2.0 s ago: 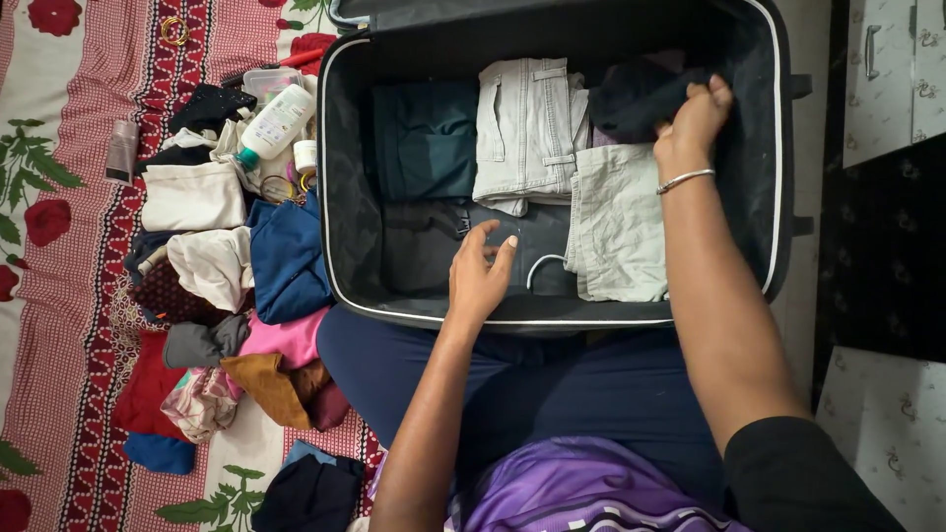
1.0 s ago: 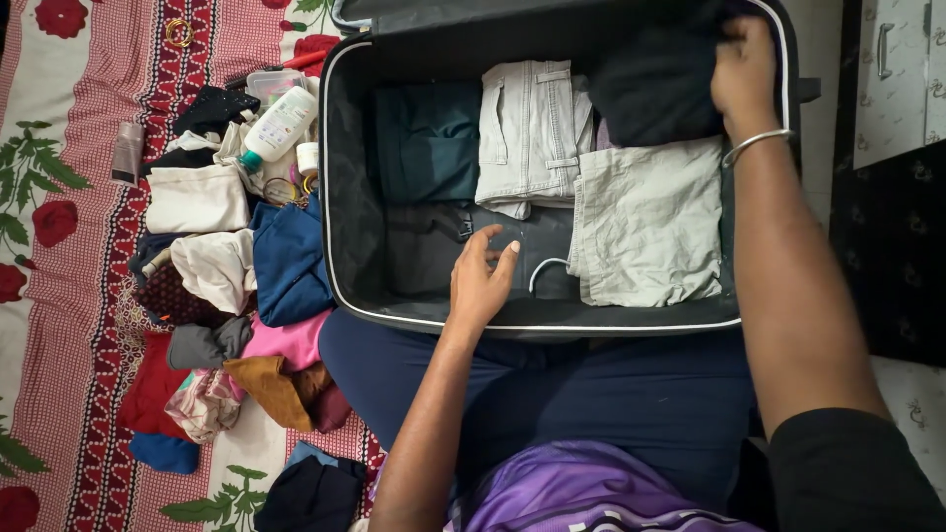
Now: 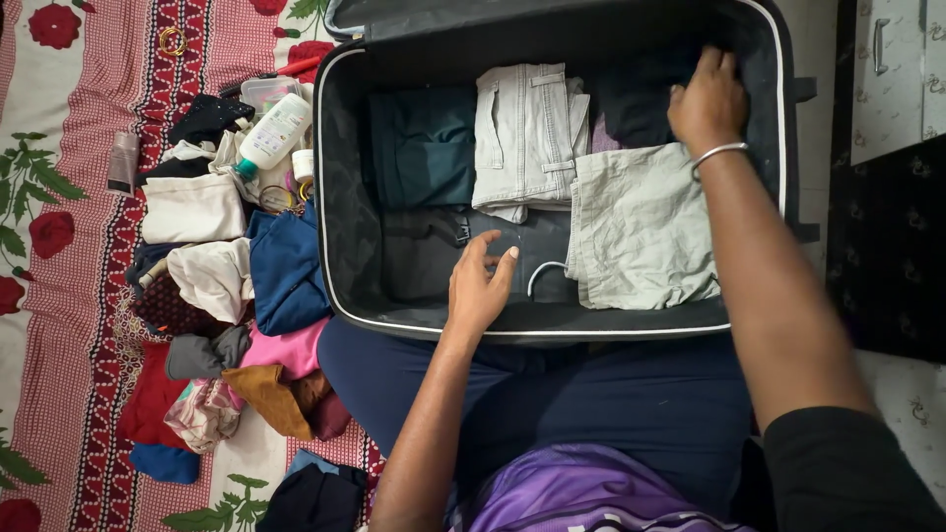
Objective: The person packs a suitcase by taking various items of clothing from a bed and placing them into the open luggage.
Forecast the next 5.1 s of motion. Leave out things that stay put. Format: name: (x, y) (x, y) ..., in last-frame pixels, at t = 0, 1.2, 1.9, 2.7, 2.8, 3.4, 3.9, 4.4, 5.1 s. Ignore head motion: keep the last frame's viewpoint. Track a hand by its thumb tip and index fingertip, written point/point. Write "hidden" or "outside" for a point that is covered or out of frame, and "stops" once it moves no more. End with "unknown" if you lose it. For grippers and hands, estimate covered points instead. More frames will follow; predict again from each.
mustard yellow garment: (269, 398) (269, 398) (269, 398) (269, 398) (269, 398) (269, 398) (246, 373) (255, 412) (460, 406)
left hand: (514, 249)/(496, 233) (515, 251)/(497, 235) (515, 254)/(497, 238) (510, 241)/(492, 223) (499, 244)/(485, 225) (271, 358)/(239, 363) (302, 371)/(280, 382) (256, 372)/(259, 374) (453, 389)/(444, 388)
right hand: (680, 85)/(707, 51) (631, 116)/(640, 95) (613, 131)/(623, 97) (575, 194)/(580, 145) (561, 242)/(556, 194) (499, 356)/(496, 326) (496, 358)/(492, 329) (494, 354)/(489, 325) (516, 347)/(502, 333)

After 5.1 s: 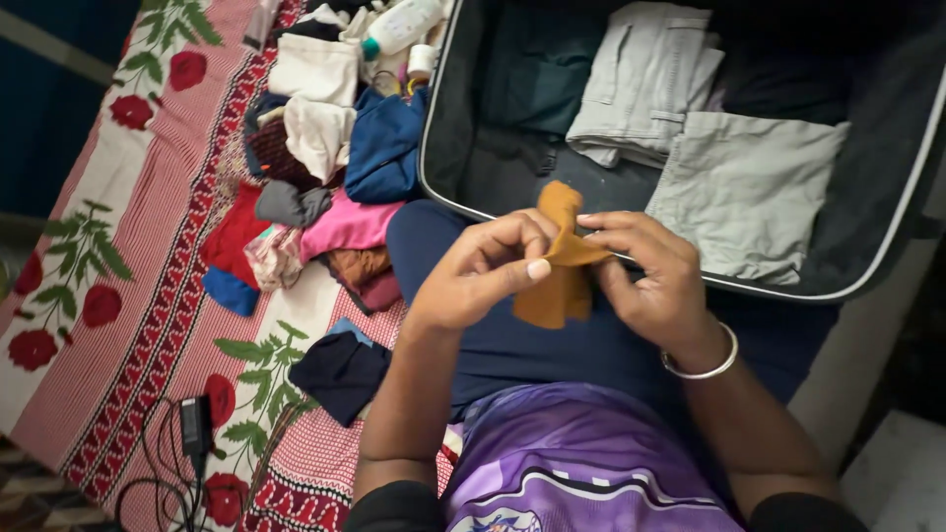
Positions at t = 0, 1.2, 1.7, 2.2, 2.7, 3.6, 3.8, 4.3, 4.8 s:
mustard yellow garment: (557, 263) (673, 184) (656, 183) (706, 174) (698, 189) (703, 188) (713, 191) (720, 210) (725, 221)
left hand: (542, 264)/(530, 265) (582, 139)/(573, 140) (628, 157)/(631, 146) (584, 158)/(590, 133) (570, 167)/(571, 163) (565, 168)/(566, 176) (573, 173)/(575, 181) (612, 189)/(598, 156) (688, 236)/(675, 208)
right hand: (601, 256)/(594, 236) (733, 199)/(754, 178) (656, 232)/(665, 204) (775, 189)/(773, 170) (816, 176)/(793, 180) (823, 182)/(821, 179) (836, 177)/(831, 178) (765, 185)/(777, 175) (740, 193)/(750, 179)

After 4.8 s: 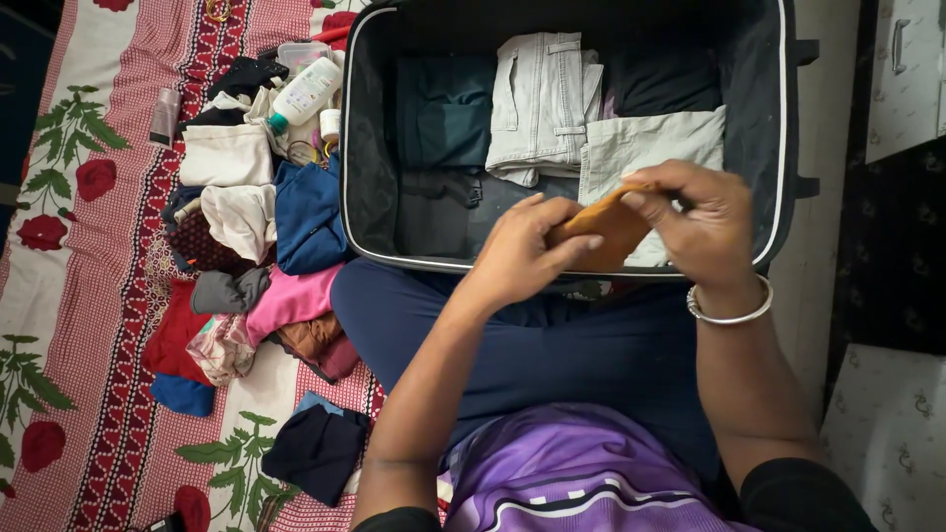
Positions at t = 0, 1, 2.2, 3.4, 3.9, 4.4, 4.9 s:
mustard yellow garment: (609, 228) (599, 201) (590, 151) (604, 218) (687, 167) (614, 186) (581, 200)
left hand: (594, 242)/(580, 219) (509, 212)/(497, 206) (574, 180)/(572, 173) (608, 233)/(598, 190) (579, 223)/(576, 225) (568, 215)/(563, 219) (546, 194)/(572, 198)
right hand: (627, 197)/(632, 182) (714, 161)/(717, 155) (603, 181)/(611, 160) (621, 211)/(629, 189) (764, 119)/(769, 118) (651, 163)/(666, 155) (565, 258)/(560, 233)

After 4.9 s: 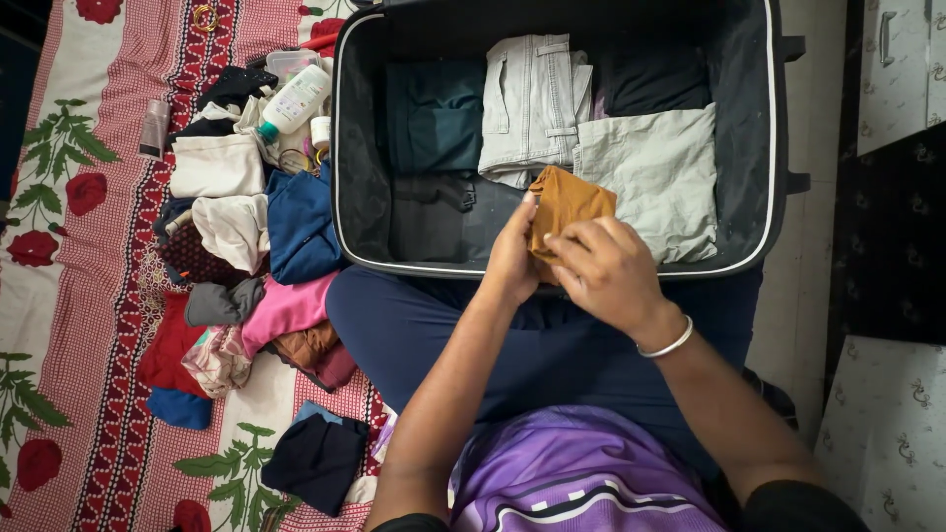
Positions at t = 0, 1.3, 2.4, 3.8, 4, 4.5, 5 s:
mustard yellow garment: (569, 208) (626, 201) (642, 134) (670, 14) (651, 50) (645, 53) (647, 65)
left hand: (534, 203)/(560, 206) (592, 225)/(574, 193) (516, 197)/(501, 187) stops
right hand: (554, 267)/(549, 242) (654, 195)/(622, 183) (650, 141)/(649, 116) (655, 28)/(679, 11) (599, 87)/(626, 44) (597, 95)/(621, 49) (586, 98)/(614, 45)

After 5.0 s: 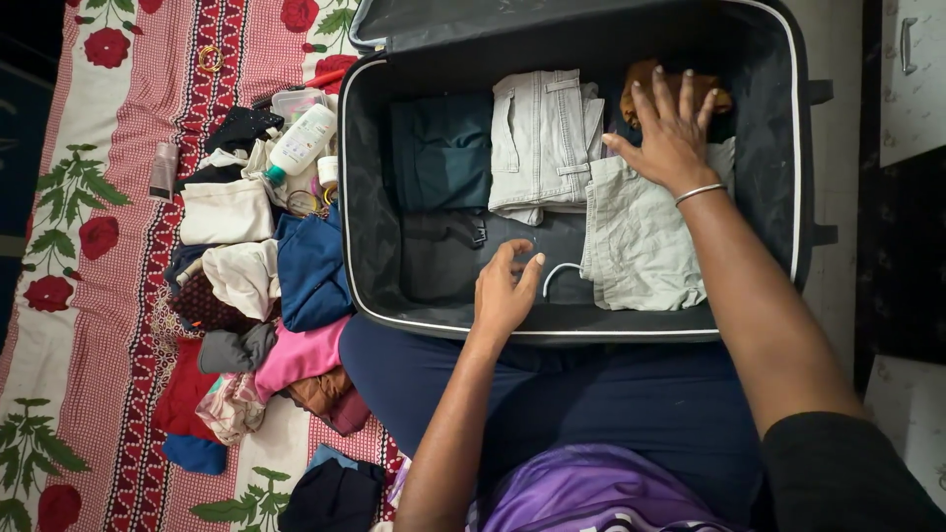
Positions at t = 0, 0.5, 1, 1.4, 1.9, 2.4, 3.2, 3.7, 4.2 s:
blue shorts: (312, 272) (312, 272) (312, 272) (312, 272) (312, 272) (322, 262) (165, 354) (425, 368) (567, 345)
left hand: (540, 256)/(526, 244) (508, 260)/(509, 257) (343, 327)/(337, 324) (325, 366)/(302, 371) (322, 343)/(309, 344) (328, 292)/(310, 294) (88, 403)/(67, 392) (274, 342)/(279, 322) (547, 407)/(517, 346)
right hand: (606, 143)/(634, 87) (554, 349)/(539, 299) (546, 363)/(540, 317) (544, 364)/(538, 315) (539, 367)/(534, 318) (537, 373)/(533, 325) (532, 373)/(527, 328) (492, 440)/(470, 394) (609, 270)/(561, 269)

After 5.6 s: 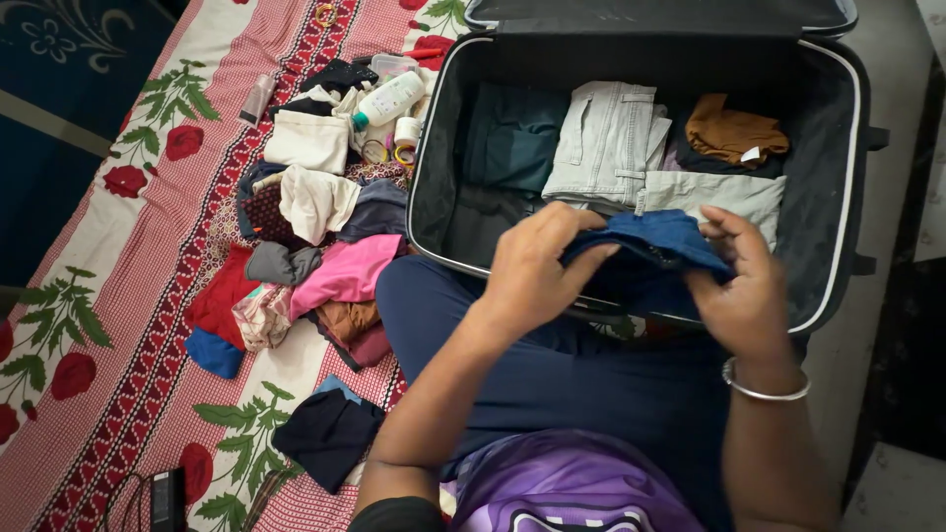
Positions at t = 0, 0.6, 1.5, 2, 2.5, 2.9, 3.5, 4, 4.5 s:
blue shorts: (650, 259) (743, 217) (708, 263) (648, 273) (669, 284) (657, 217) (694, 171) (688, 171) (705, 188)
left hand: (614, 249)/(599, 226) (567, 205)/(580, 177) (559, 271)/(562, 232) (537, 227)/(518, 224) (554, 272)/(558, 246) (570, 174)/(557, 160) (573, 98)/(549, 86) (623, 127)/(602, 121) (591, 173)/(572, 144)
right hand: (678, 259)/(701, 210) (900, 191)/(926, 181) (859, 192)/(871, 202) (774, 292)/(787, 253) (789, 254)/(818, 241) (787, 174)/(819, 177) (904, 100)/outside (814, 108)/(854, 120) (859, 143)/(888, 146)

